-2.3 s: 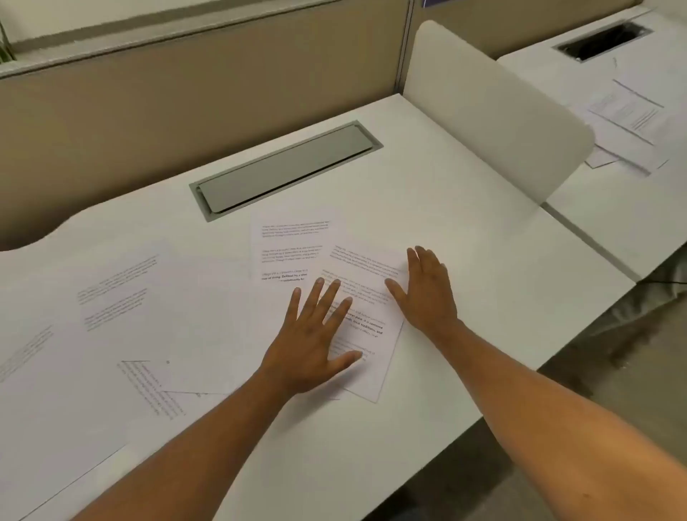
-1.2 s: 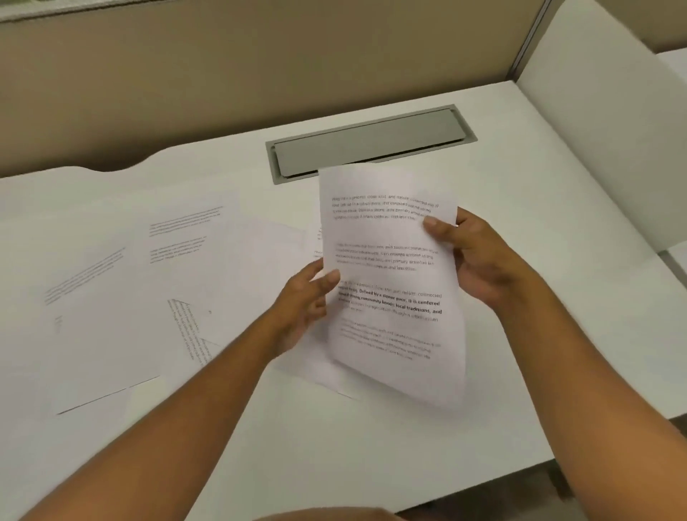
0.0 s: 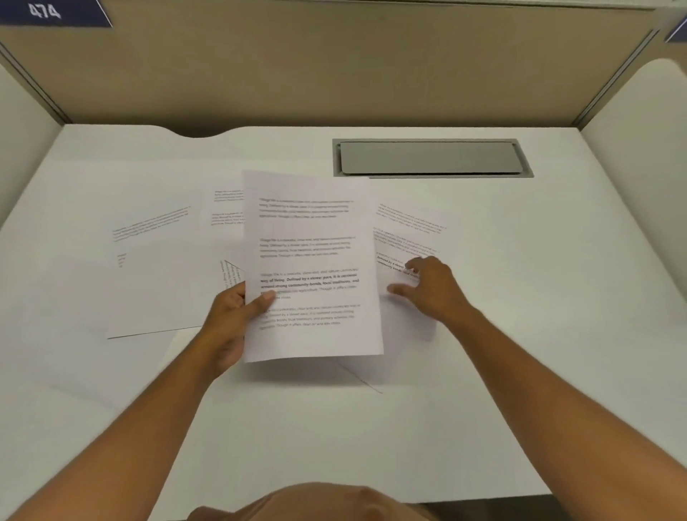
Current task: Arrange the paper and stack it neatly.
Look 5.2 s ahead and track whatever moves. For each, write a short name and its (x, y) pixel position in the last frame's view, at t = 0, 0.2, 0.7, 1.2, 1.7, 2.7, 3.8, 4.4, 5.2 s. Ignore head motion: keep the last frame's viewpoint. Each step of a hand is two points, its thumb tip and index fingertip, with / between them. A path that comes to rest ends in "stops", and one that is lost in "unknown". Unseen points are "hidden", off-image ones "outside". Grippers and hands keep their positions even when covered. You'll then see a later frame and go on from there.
stack of printed paper sheets: (311, 266) (294, 266) (275, 257) (259, 255) (266, 247) (275, 251) (237, 264) (203, 268) (154, 269)
printed paper sheet: (408, 263) (399, 271) (421, 253) (405, 272) (391, 279) (422, 221) hidden hidden hidden
printed paper sheet: (326, 262) (326, 262) (326, 262) (326, 262) (326, 262) (326, 262) (326, 262) (328, 250) (265, 271)
left hand: (273, 295)/(278, 282) (258, 298)/(263, 284) (240, 286)/(246, 271) (227, 281)/(234, 264) (232, 274)/(240, 256) (235, 272)/(241, 256) (200, 292)/(199, 271) (172, 300)/(170, 278) (114, 300)/(118, 276)
right hand: (390, 289)/(407, 274) (388, 309)/(407, 278) (511, 206)/(511, 204) (362, 321)/(361, 322) (408, 281)/(429, 273) (473, 222)/(475, 213) (301, 235)/(311, 243) (372, 248)/(388, 233) (255, 329)/(264, 296)

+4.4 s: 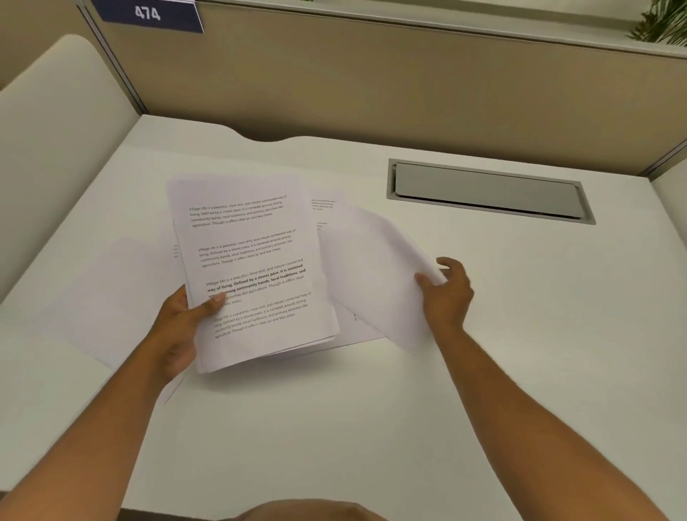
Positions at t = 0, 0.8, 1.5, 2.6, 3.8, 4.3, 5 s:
stack of printed paper sheets: (253, 271) (207, 265) (239, 267) (245, 259) (244, 264) (204, 264) (202, 283)
printed paper sheet: (381, 274) (333, 287) (359, 282) (237, 253) hidden hidden hidden
printed paper sheet: hidden (365, 302) (365, 302) (365, 302) (371, 250) (314, 218) (191, 281)
left hand: (222, 298)/(222, 276) (171, 290)/(177, 268) (200, 286)/(208, 264) (211, 280)/(216, 261) (206, 287)/(210, 264) (186, 294)/(191, 273) (160, 294)/(170, 280)
right hand: (420, 275)/(438, 262) (294, 338)/(307, 307) (382, 305)/(395, 298) (283, 281)/(310, 273) (412, 223)/(414, 213) (340, 182)/(340, 169) (244, 234)/(265, 234)

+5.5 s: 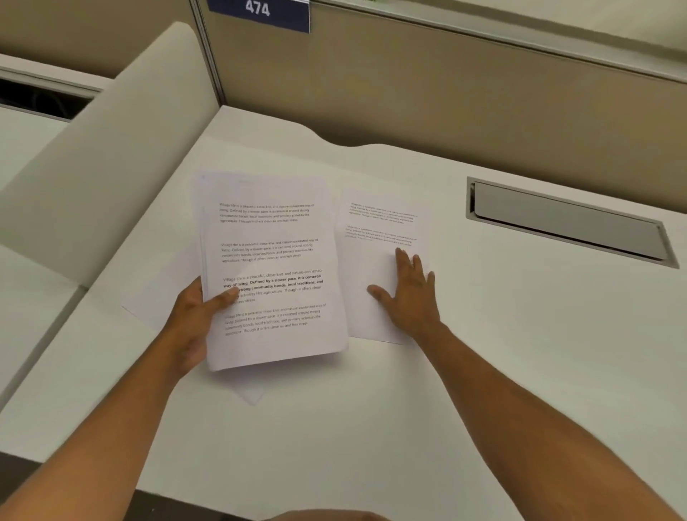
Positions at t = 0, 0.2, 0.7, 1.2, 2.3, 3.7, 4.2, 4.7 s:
stack of printed paper sheets: (272, 271) (270, 267) (269, 257) (257, 256) (265, 254) (294, 269) (218, 280) (198, 283)
printed paper sheet: (381, 263) (383, 254) (468, 174) (391, 254) (409, 221) (186, 294) hidden hidden
printed paper sheet: (265, 251) (265, 251) (265, 251) (265, 251) (265, 251) (265, 251) (265, 251) (293, 256)
left hand: (236, 292)/(234, 270) (236, 287)/(234, 267) (237, 276)/(237, 253) (231, 281)/(230, 256) (233, 276)/(231, 254) (237, 268)/(251, 259) (182, 299)/(183, 282) (165, 299)/(167, 283)
right hand: (372, 284)/(403, 251) (377, 282)/(402, 257) (501, 199)/(542, 173) (367, 313)/(373, 307) (445, 243)/(455, 234) (315, 285)/(344, 226) (302, 263)/(300, 274) (332, 274)/(352, 255)

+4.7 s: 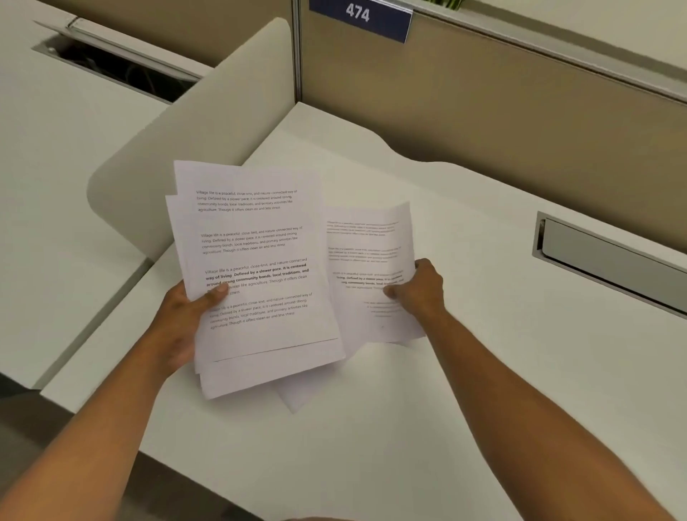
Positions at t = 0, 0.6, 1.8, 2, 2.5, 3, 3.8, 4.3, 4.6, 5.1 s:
stack of printed paper sheets: (258, 277) (279, 279) (247, 329) (259, 324) (279, 307) (291, 305) (312, 298) (328, 297) (380, 276) (436, 280)
printed paper sheet: (370, 274) (479, 238) hidden hidden hidden hidden hidden hidden hidden hidden
printed paper sheet: (301, 387) (301, 387) (343, 310) (389, 308) (432, 313) (417, 336) (464, 254) (328, 302) hidden hidden
left hand: (226, 289)/(228, 272) (246, 291)/(248, 274) (206, 348)/(206, 327) (221, 345)/(220, 323) (249, 323)/(248, 298) (257, 321)/(257, 297) (271, 300)/(280, 291) (291, 309)/(292, 290) (333, 293)/(332, 270) (417, 267)/(401, 247)
right hand: (386, 291)/(408, 274) (500, 265)/(504, 258) (363, 333)/(380, 316) (431, 291)/(433, 304) (416, 372)/(408, 353) (439, 353)/(465, 335) (488, 296)/(495, 278) (385, 330)/(402, 305) (430, 294)/(433, 265) (473, 302)/(488, 282)

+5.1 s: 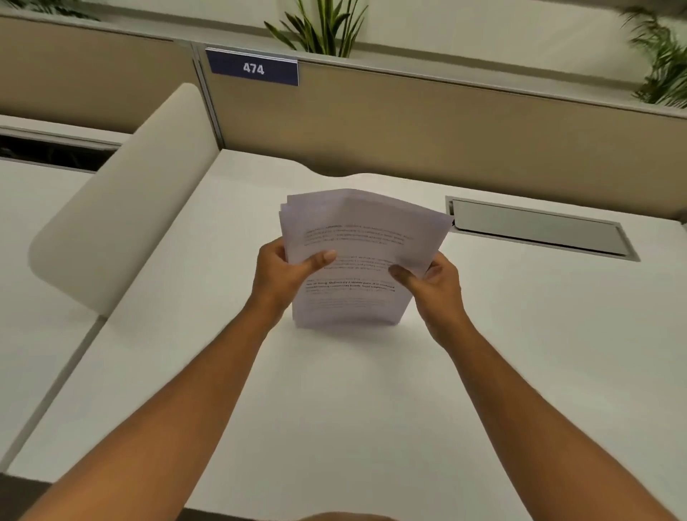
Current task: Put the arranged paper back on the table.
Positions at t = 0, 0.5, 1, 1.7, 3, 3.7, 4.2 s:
stack of printed paper sheets: (356, 258) (360, 264) (345, 261) (347, 258) (372, 257) (373, 231) (372, 233)
left hand: (336, 250)/(322, 239) (342, 268)/(327, 244) (336, 271)/(331, 253) (333, 262)/(326, 243) (325, 247)/(332, 237) (335, 219)/(340, 215) (338, 218)/(331, 219)
right hand: (390, 268)/(396, 250) (375, 280)/(384, 254) (331, 243)/(359, 171) (320, 252)/(325, 190) (396, 262)/(401, 253) (406, 233)/(411, 231) (407, 236)/(416, 238)

